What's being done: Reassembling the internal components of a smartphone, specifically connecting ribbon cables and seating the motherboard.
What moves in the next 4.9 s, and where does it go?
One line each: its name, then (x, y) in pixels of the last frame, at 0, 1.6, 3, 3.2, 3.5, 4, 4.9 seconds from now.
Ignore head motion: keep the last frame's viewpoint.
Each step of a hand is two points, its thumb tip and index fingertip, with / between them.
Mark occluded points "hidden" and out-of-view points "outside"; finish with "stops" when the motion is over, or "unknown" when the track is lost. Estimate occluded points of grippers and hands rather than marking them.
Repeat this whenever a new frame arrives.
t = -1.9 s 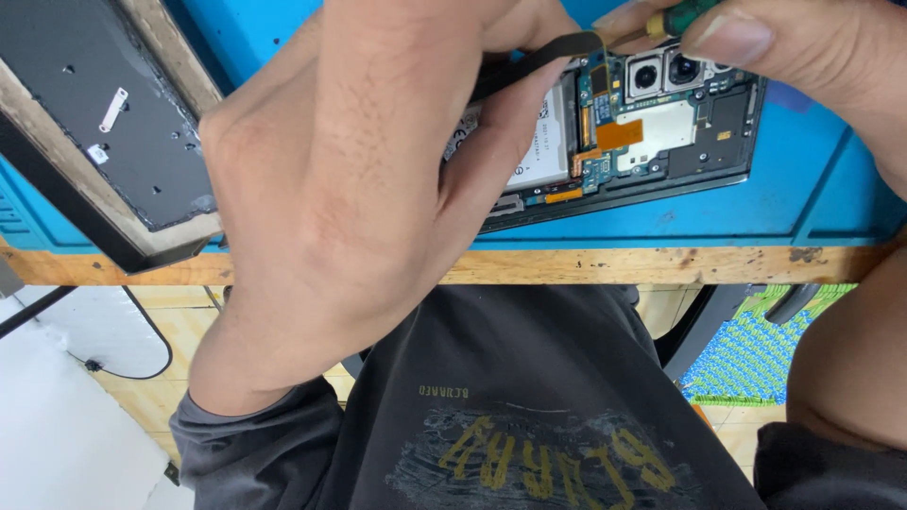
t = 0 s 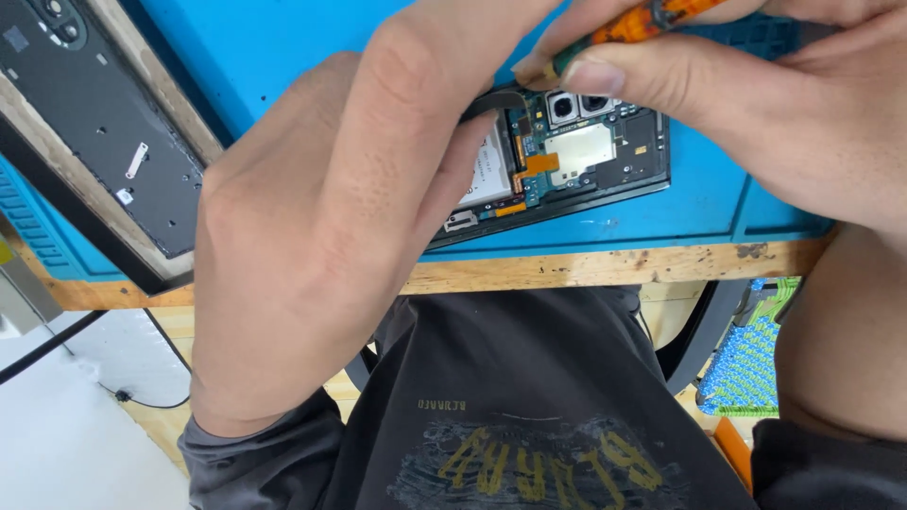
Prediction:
orange-handled craft knife: hidden hidden hidden hidden (576, 10) outside hidden
black ribbon cable: hidden hidden hidden (463, 55) (451, 55) (465, 38) outside

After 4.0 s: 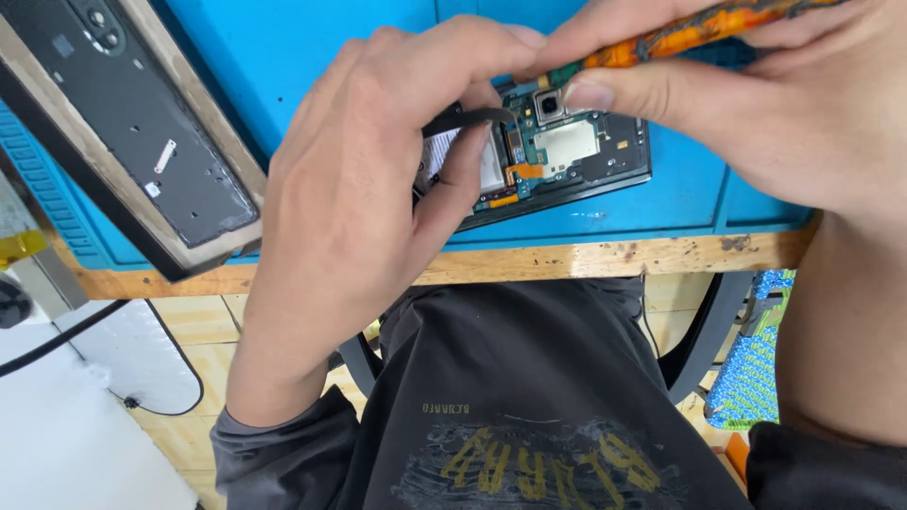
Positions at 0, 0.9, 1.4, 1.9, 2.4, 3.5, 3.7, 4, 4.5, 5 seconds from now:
orange-handled craft knife: (694, 31) outside (748, 43) (754, 59) (770, 91) (691, 103) (671, 109) (748, 142) outside outside
black ribbon cable: (465, 118) (397, 50) (403, 75) (422, 80) (465, 153) (522, 179) (528, 182) (515, 159) (481, 141) (442, 119)
left hand: (474, 121)/(513, 56) (465, 102)/(464, 71) (433, 32)/(432, 36) (464, 45)/(475, 38) (488, 120)/(509, 40) (525, 183)/(583, 145) (504, 168)/(551, 117) (481, 177)/(532, 146) (464, 168)/(476, 171) (497, 165)/(488, 135)
right hand: (562, 79)/(543, 59) (582, 75)/outside (598, 129)/(510, 36) (625, 124)/(523, 52) (634, 136)/(551, 59) (556, 174)/(566, 47) (540, 176)/(570, 47) unknown

